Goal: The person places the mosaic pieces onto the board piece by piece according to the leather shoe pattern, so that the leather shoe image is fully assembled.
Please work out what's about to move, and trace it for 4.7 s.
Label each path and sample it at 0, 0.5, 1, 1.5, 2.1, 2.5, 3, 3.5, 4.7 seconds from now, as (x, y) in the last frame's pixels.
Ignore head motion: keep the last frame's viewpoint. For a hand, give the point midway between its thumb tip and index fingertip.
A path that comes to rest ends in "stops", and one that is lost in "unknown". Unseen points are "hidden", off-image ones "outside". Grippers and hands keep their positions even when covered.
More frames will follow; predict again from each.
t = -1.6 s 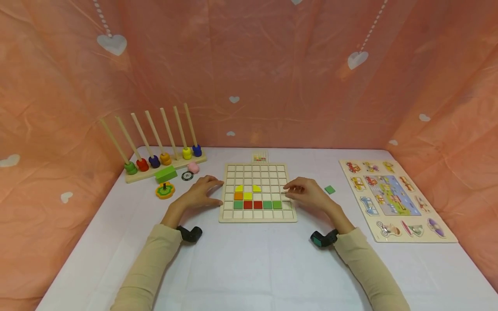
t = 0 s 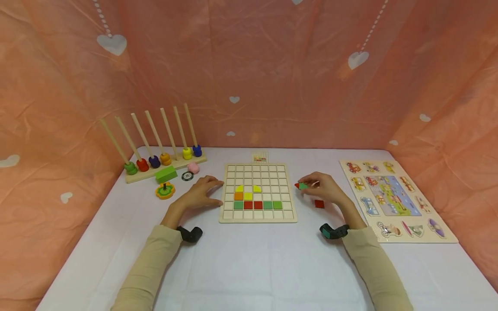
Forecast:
green square mosaic tile: (303, 186) (266, 194) (257, 197) stops
red square mosaic tile: (320, 204) (320, 204) (320, 204) (320, 204) (320, 204) (320, 204) (319, 203) (301, 193) (267, 196)
right hand: (298, 187) (262, 196) (253, 200) (255, 197) (291, 184) (306, 194) (316, 204) (299, 194) (263, 194)

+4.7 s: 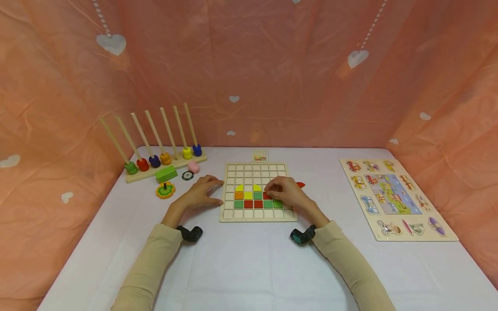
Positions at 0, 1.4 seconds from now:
right hand: (264, 193) (292, 183)

